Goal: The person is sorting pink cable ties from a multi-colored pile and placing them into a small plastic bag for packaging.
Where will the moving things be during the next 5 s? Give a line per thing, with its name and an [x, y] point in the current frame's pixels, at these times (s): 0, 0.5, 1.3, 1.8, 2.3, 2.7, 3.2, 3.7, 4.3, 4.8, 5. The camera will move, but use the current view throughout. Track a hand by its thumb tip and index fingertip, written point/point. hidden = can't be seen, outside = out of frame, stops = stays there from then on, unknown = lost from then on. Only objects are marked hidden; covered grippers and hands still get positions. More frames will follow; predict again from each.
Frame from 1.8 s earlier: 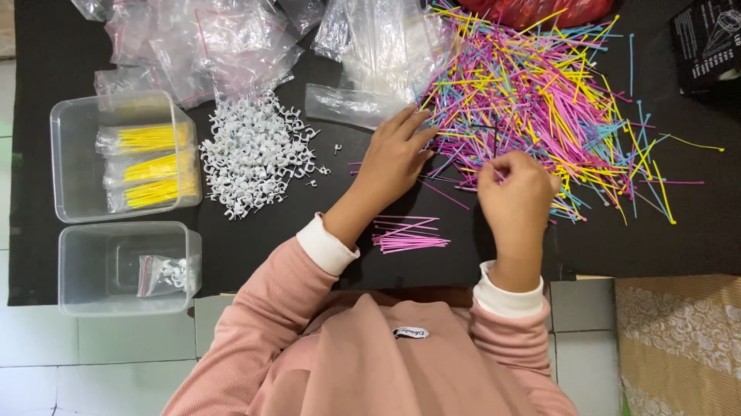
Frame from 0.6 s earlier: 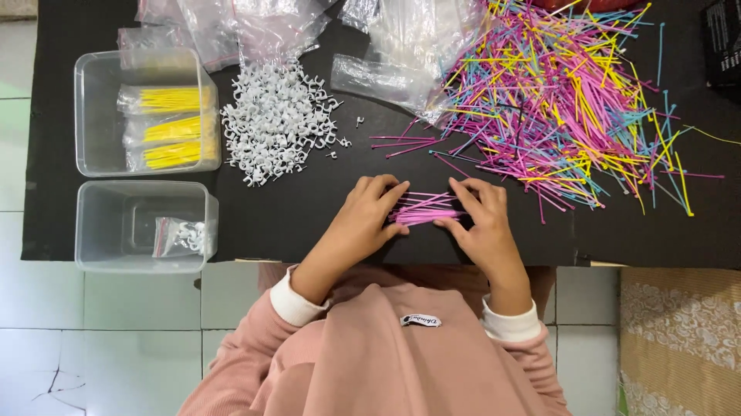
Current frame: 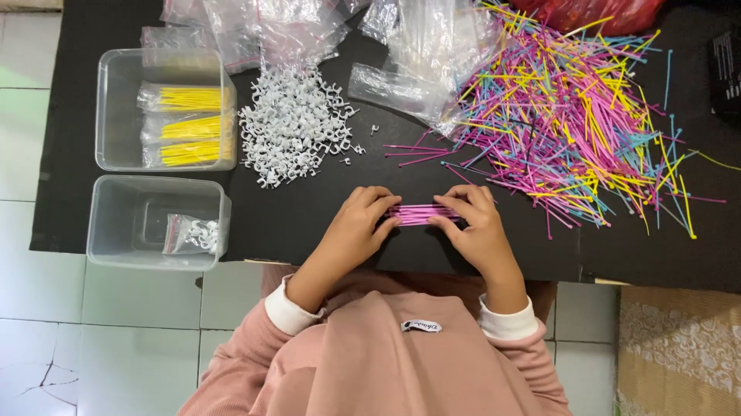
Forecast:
small clear plastic bag: [398, 92] [400, 91] [423, 131] [370, 169] [383, 180] [359, 198] [352, 181] [372, 185] [371, 200] [371, 169] [362, 163]
left hand: [398, 220]/[399, 200] [374, 101]/[367, 71] [392, 169]/[394, 141] [364, 217]/[367, 218] [360, 215]/[358, 214] [351, 224]/[346, 225] [354, 224]/[350, 233] [354, 216]/[354, 217] [329, 207]/[336, 219] [350, 206]/[341, 220] [338, 202]/[332, 215]
right hand: [430, 217]/[435, 199] [422, 136]/[416, 123] [394, 193]/[408, 148] [371, 222]/[379, 220] [387, 221]/[400, 226] [379, 227]/[382, 225] [384, 217]/[386, 219] [407, 210]/[411, 210] [420, 221]/[416, 209] [397, 200]/[414, 209] [401, 195]/[414, 202]

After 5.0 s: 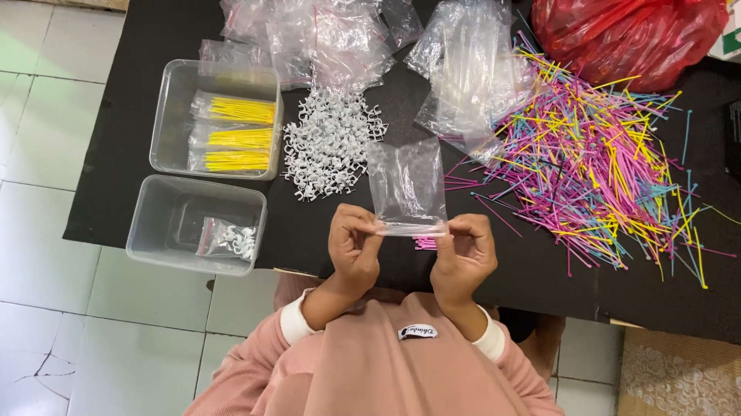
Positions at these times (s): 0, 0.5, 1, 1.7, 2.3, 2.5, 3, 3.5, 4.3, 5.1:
small clear plastic bag: [408, 187] [423, 203] [400, 209] [398, 211] [403, 218] [401, 216] [402, 228] [394, 229] [374, 209] [374, 209]
left hand: [382, 222]/[375, 234] [373, 233]/[361, 172] [355, 185]/[357, 184] [362, 199]/[347, 191] [367, 202]/[378, 207] [364, 202]/[378, 204] [371, 207]/[377, 204] [368, 210]/[382, 210] [335, 193]/[346, 197] [335, 196]/[348, 199]
right hand: [441, 221]/[452, 229] [463, 216]/[474, 222] [442, 221]/[438, 216] [431, 229]/[429, 224] [437, 248]/[424, 240] [435, 246]/[421, 238] [416, 289]/[407, 252] [411, 320]/[401, 255] [463, 243]/[464, 240] [476, 232]/[471, 231]

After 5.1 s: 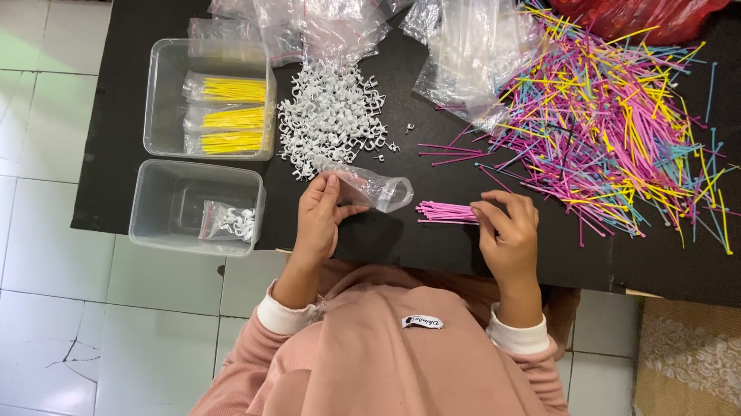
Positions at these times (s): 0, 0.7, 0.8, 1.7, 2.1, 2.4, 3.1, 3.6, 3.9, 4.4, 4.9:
small clear plastic bag: [372, 188] [387, 201] [387, 201] [370, 189] [372, 187] [393, 193] [370, 195] [368, 198] [372, 200] [390, 199] [398, 207]
left hand: [331, 176]/[345, 179] [353, 188]/[369, 189] [354, 187]/[370, 189] [329, 179]/[340, 181] [331, 178]/[344, 178] [355, 181]/[373, 180] [330, 184]/[346, 183] [332, 186]/[348, 187] [337, 187]/[352, 188] [353, 185]/[369, 185] [363, 190]/[379, 192]
right hand: [477, 207]/[472, 207] [419, 223]/[416, 218] [410, 230]/[409, 225] [470, 222]/[470, 222] [487, 215]/[484, 215] [463, 206]/[445, 206] [470, 219]/[472, 208] [476, 219]/[476, 218] [479, 218]/[478, 219] [484, 218]/[476, 217] [457, 220]/[449, 217]

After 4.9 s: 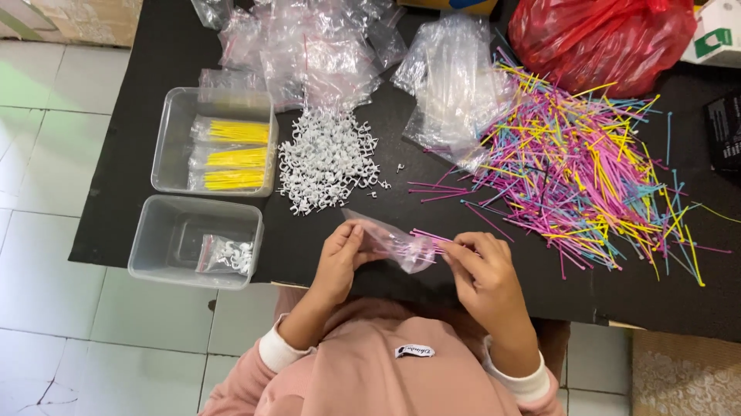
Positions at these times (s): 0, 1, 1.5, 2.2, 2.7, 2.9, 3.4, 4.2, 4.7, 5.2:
small clear plastic bag: [391, 242] [365, 233] [365, 230] [393, 247] [365, 236] [366, 237] [368, 234] [401, 240] [384, 239] [380, 242]
left hand: [359, 225]/[373, 227] [333, 222]/[348, 224] [332, 220]/[346, 221] [365, 231]/[380, 237] [332, 226]/[346, 229] [334, 228]/[348, 229] [336, 224]/[350, 227] [370, 226]/[385, 228] [350, 229]/[365, 231] [343, 231]/[359, 232]
right hand: [447, 254]/[440, 251] [466, 254]/[464, 252] [485, 250]/[482, 248] [441, 263]/[429, 253] [457, 259]/[460, 246] [458, 254]/[458, 250] [476, 250]/[472, 249] [446, 255]/[433, 251] [450, 259]/[453, 240] [450, 251]/[448, 252]

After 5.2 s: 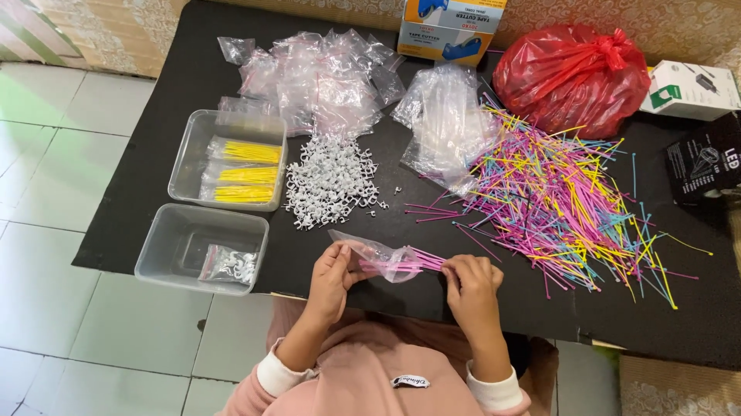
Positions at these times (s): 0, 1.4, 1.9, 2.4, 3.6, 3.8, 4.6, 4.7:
small clear plastic bag: [380, 258] [391, 256] [388, 256] [384, 250] [386, 253] [384, 255] [402, 252] [411, 255]
left hand: [345, 246]/[360, 247] [358, 246]/[372, 248] [355, 247]/[368, 249] [352, 243]/[365, 244] [352, 247]/[365, 248] [350, 248]/[361, 250] [367, 243]/[381, 243] [375, 245]/[390, 244]
right hand: [444, 268]/[442, 270] [450, 262]/[444, 259] [451, 271]/[452, 271] [473, 265]/[471, 269] [444, 277]/[452, 268] [445, 270]/[448, 272] [479, 263]/[476, 267] [465, 262]/[463, 268]

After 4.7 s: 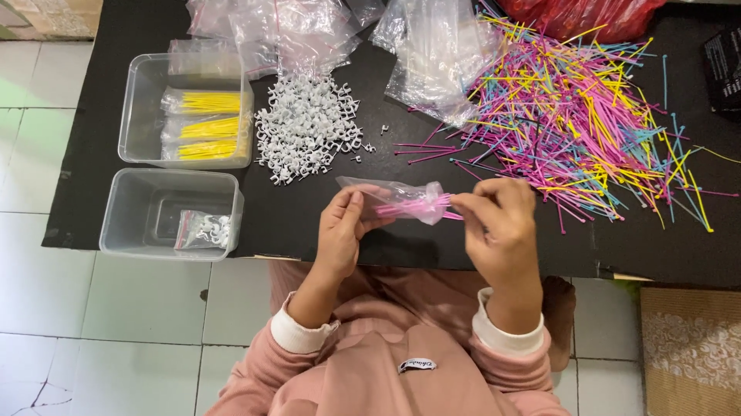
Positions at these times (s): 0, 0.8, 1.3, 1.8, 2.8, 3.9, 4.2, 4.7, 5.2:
small clear plastic bag: [397, 199] [365, 197] [368, 199] [381, 201] [391, 204] [364, 205] [363, 205] [389, 206] [363, 203]
left hand: [356, 191]/[374, 190] [327, 195]/[341, 194] [331, 196]/[344, 196] [345, 195]/[358, 195] [353, 196]/[365, 197] [328, 202]/[338, 201] [327, 202]/[338, 200] [355, 197]/[371, 195] [326, 199]/[338, 198]
right hand: [456, 198]/[454, 205] [452, 215]/[454, 215] [466, 204]/[463, 207] [483, 194]/[468, 193] [449, 193]/[442, 194] [445, 213]/[445, 215] [469, 204]/[468, 207] [434, 202]/[433, 220] [441, 216]/[447, 211]

